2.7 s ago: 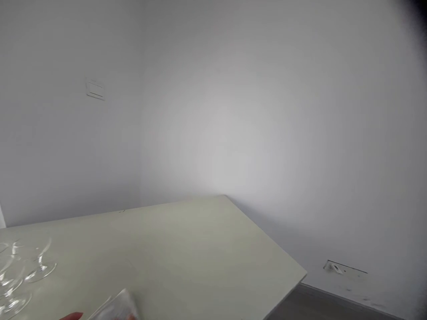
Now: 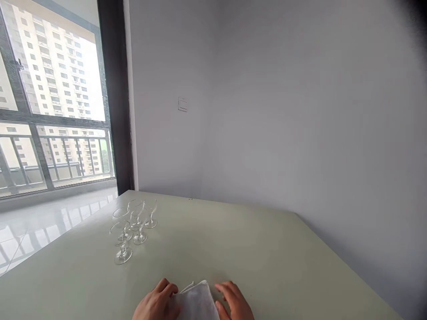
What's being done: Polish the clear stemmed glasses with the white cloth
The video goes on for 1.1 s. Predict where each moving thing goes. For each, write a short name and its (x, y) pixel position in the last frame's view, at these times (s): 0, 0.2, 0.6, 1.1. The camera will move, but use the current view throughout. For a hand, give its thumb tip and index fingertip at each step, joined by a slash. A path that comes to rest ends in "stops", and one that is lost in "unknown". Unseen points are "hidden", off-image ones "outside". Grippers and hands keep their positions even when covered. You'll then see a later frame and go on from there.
white cloth: (195, 303) (195, 303) (192, 288) (182, 278)
left hand: (171, 304)/(176, 300) (171, 307)/(178, 302) (178, 288)/(177, 293) (171, 265)/(170, 271)
right hand: (219, 301)/(214, 284) (214, 295)/(211, 281) (206, 272)/(210, 279) (196, 275)/(197, 277)

